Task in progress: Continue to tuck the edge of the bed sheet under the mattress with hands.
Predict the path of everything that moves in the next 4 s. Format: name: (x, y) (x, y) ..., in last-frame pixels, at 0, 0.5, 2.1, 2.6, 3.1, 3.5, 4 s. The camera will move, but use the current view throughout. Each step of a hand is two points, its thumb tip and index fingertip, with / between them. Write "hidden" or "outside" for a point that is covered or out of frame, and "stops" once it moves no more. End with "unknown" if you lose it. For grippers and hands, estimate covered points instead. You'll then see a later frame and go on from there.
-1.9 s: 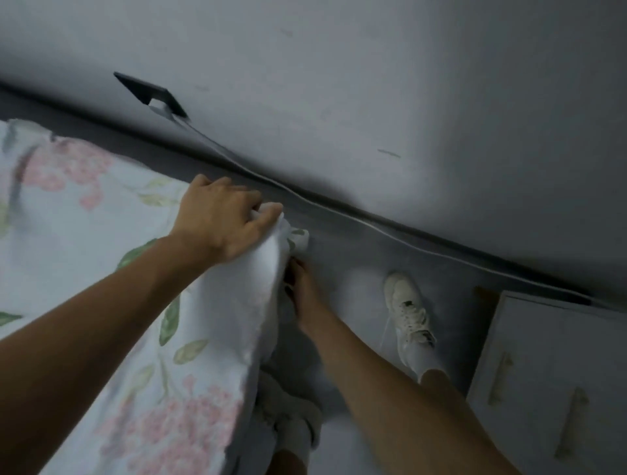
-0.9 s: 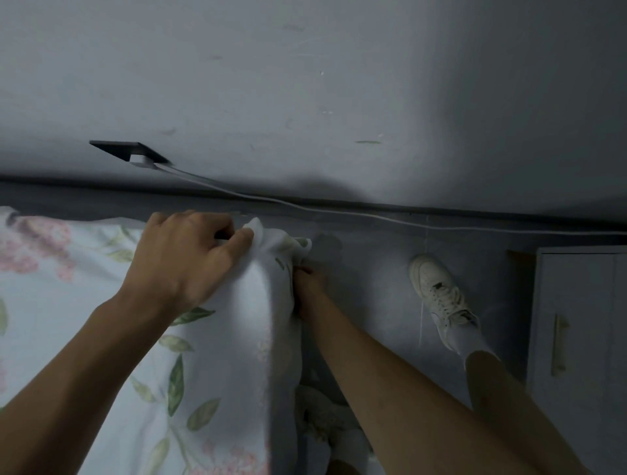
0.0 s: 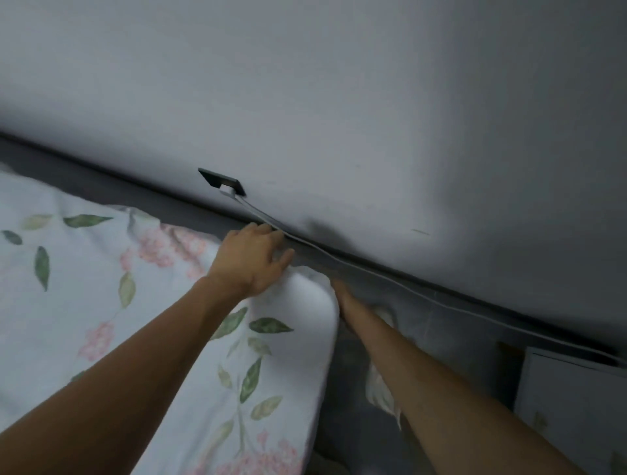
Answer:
white floral bed sheet: (137, 318) (145, 311) outside outside outside outside outside
left hand: (295, 250)/(279, 257) (267, 244)/(247, 274) (155, 217)/(149, 235) (140, 209)/(106, 217) (141, 213)/(124, 230) (133, 214)/(137, 229) outside

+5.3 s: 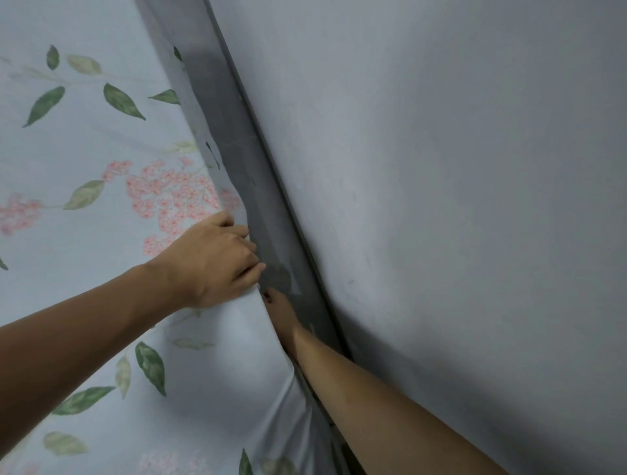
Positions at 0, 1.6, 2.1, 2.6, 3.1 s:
white floral bed sheet: (137, 240) (51, 117) (37, 108) (61, 133) (50, 125)
left hand: (264, 259)/(234, 274) (187, 158)/(192, 131) (188, 162)/(193, 128) (184, 75)/(155, 93) (168, 50)/(131, 61)
right hand: (254, 298)/(254, 309) (192, 167)/(195, 186) (201, 167)/(209, 187) (191, 157)/(193, 169) (200, 161)/(193, 162)

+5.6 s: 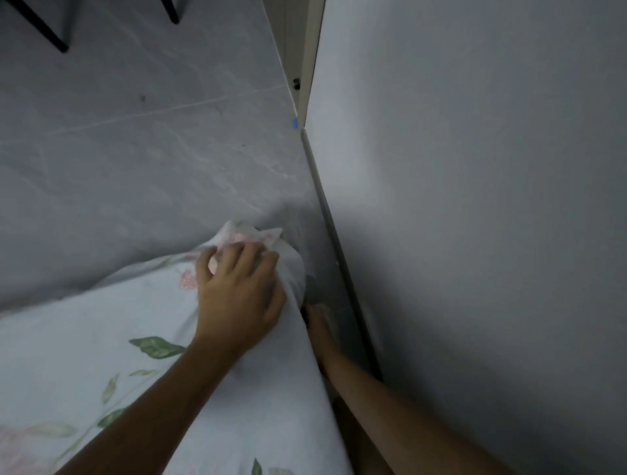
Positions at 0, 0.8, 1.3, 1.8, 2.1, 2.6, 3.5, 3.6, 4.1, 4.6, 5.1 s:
white floral bed sheet: (176, 362) (210, 370) (196, 367) (105, 373) (53, 387) (4, 413) outside outside outside outside outside
left hand: (277, 282)/(267, 254) (262, 244)/(237, 273) (267, 244)/(245, 259) (115, 284)/(105, 309) (115, 282)/(110, 302) (114, 275)/(109, 299) outside outside outside outside outside
right hand: (294, 314)/(288, 312) (288, 289)/(283, 305) (287, 256)/(282, 256) (211, 249)/(231, 263) (182, 262)/(193, 277) (184, 253)/(200, 270) (54, 296)/(73, 287) (46, 311)/(70, 298) (18, 320)/(48, 317) (81, 289)/(95, 292) (125, 278)/(130, 283)

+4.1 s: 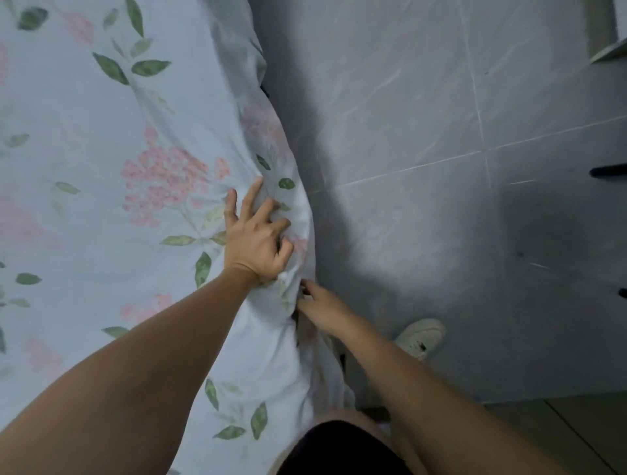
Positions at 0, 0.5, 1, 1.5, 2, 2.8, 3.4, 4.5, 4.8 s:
white floral bed sheet: (152, 235) (164, 266) (191, 298) (204, 309) (200, 312) (196, 296) (157, 230) (145, 141) (144, 139)
left hand: (285, 238)/(282, 229) (284, 236)/(281, 228) (309, 286)/(309, 275) (315, 389)/(301, 383) (323, 378)/(309, 374) (320, 374)/(307, 380) (285, 242)/(277, 241) (272, 216)/(259, 218) (276, 222)/(263, 223)
right hand: (288, 291)/(291, 278) (312, 308)/(312, 289) (321, 320)/(318, 311) (315, 349)/(317, 341) (321, 345)/(315, 353) (318, 323)/(318, 324) (321, 263)/(313, 252) (276, 198)/(268, 216) (280, 198)/(281, 197)

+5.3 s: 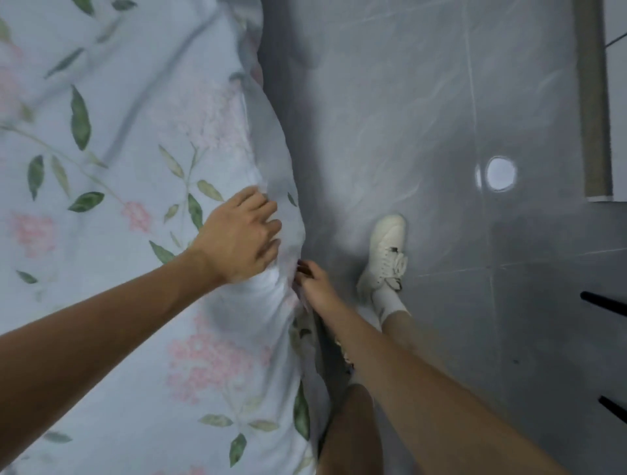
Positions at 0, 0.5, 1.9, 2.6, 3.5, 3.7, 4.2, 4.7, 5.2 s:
white floral bed sheet: (152, 235) (152, 178) (110, 66) (107, 20) (114, 8) (113, 2) outside outside outside
left hand: (278, 239)/(259, 239) (290, 234)/(262, 238) (246, 69)/(235, 65) (250, 53)/(239, 71) (243, 31)/(229, 58) (242, 38)/(228, 59) outside outside outside
right hand: (293, 273)/(291, 263) (285, 223)/(285, 214) (280, 149)/(277, 142) (247, 89)/(246, 92) (255, 88)/(240, 103) (254, 88)/(255, 104) (243, 1)/outside outside outside

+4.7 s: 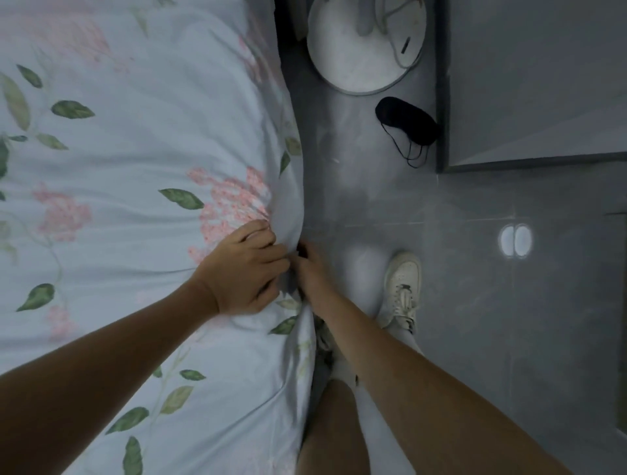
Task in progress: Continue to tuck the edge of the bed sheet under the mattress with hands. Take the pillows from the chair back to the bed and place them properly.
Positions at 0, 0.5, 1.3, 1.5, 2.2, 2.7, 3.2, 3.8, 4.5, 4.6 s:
white floral bed sheet: (152, 230) (116, 205) (140, 148) (142, 123) outside (122, 2) outside hidden hidden hidden
left hand: (278, 271)/(271, 270) (292, 271)/(268, 279) (272, 284)/(252, 281) (287, 270)/(259, 274) (278, 110)/(252, 126) (265, 105)/(240, 119) (272, 109)/(252, 125) (282, 39)/(264, 73) unknown
right hand: (283, 256)/(281, 242) (282, 250)/(279, 242) (279, 220)/(278, 242) (286, 203)/(279, 204) (268, 132)/(270, 136) (278, 123)/(259, 134) (279, 116)/(277, 115) (445, 86)/(431, 71) unknown

